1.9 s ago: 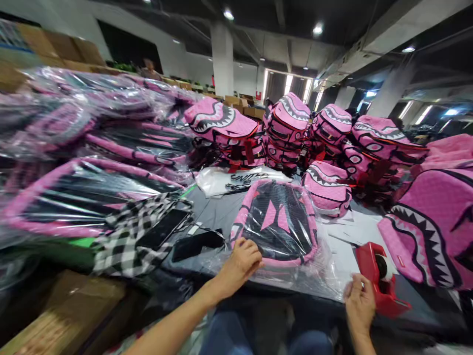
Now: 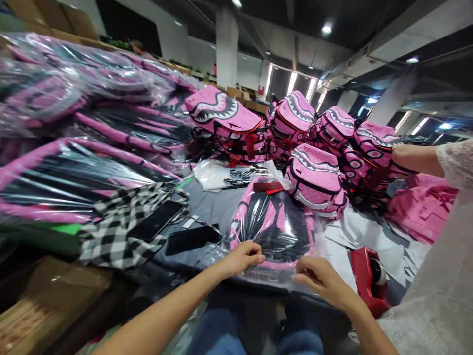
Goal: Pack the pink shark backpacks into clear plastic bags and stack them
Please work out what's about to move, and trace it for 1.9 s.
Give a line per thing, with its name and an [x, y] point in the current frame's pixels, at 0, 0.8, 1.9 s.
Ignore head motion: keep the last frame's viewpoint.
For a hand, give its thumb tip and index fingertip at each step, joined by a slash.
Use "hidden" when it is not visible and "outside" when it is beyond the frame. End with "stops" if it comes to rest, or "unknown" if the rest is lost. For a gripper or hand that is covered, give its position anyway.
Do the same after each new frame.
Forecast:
left hand: [266, 259]/[255, 263] [248, 265]/[249, 260] [238, 255]/[238, 251]
right hand: [295, 278]/[304, 286] [276, 270]/[287, 263] [399, 297]/[397, 308]

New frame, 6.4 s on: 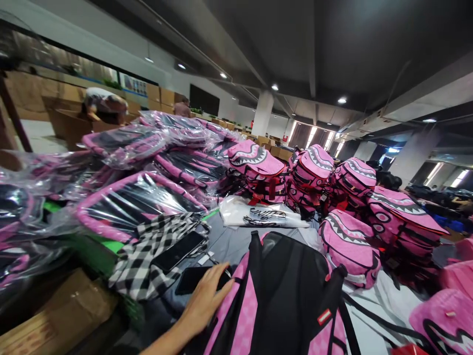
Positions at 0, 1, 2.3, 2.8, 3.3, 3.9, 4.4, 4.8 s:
pink shark backpack with black back panel: [281, 296] [274, 280] [282, 282] [279, 281] [278, 285] [276, 306] [279, 302] [278, 292]

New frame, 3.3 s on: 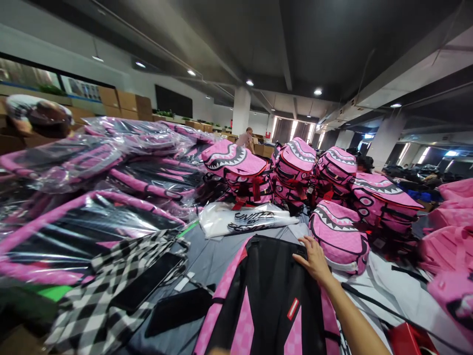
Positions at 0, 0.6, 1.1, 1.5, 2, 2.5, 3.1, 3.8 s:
pink shark backpack with black back panel: [270, 296] [271, 319] [275, 309] [273, 299] [276, 304] [267, 294] [265, 272] [260, 267]
left hand: [262, 346]/[265, 322] [260, 286]/[265, 271] [274, 246]/[272, 245] [288, 280]/[290, 267] [270, 259]/[274, 255] outside/[275, 313] [282, 282]/[279, 253] [276, 283]/[277, 254]
right hand: [293, 253]/[296, 243] [299, 295]/[294, 279] [289, 256]/[292, 251] [289, 240]/[292, 240] [274, 304]/[272, 280] [283, 290]/[276, 272] [289, 252]/[283, 248] unknown

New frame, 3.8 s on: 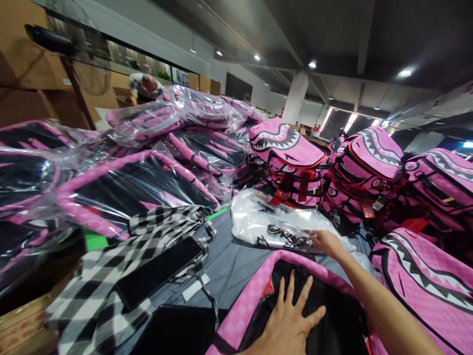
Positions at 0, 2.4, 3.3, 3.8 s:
pink shark backpack with black back panel: [296, 311] outside outside outside
left hand: outside/[328, 307] outside outside outside

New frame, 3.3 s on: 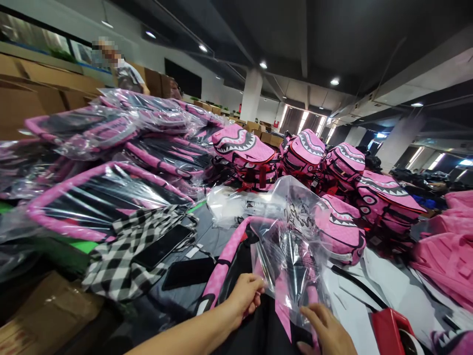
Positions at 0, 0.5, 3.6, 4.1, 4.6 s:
pink shark backpack with black back panel: [262, 286] [265, 293] hidden [278, 262] [278, 260]
clear plastic bag: [292, 247] [279, 259] hidden [268, 277] [267, 277]
left hand: [272, 277]/[264, 288] [240, 268]/[236, 263] unknown
right hand: [298, 331]/[292, 305] [291, 248]/[291, 255] unknown

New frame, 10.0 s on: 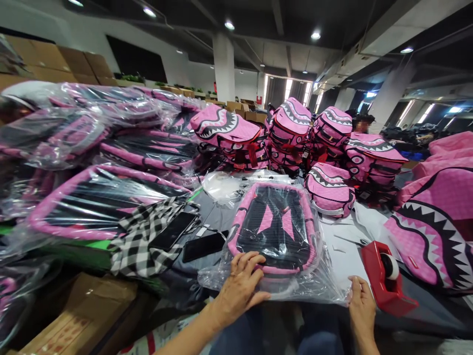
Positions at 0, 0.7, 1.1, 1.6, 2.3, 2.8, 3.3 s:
clear plastic bag: [273, 240] [274, 236] [271, 234] [270, 235] [271, 235] [270, 230] [272, 234]
left hand: [269, 290]/[263, 280] [269, 257]/[261, 260] [270, 255]/[259, 261] [270, 254]/[260, 261] [267, 255]/[260, 259] [268, 262]/[263, 262] [237, 255]/[239, 256]
right hand: [355, 277]/[349, 280] [375, 272]/[373, 273] [405, 284]/[408, 298] [411, 309]/[418, 327] [290, 250]/[296, 244] [275, 277]/[287, 262] [277, 277]/[289, 265]

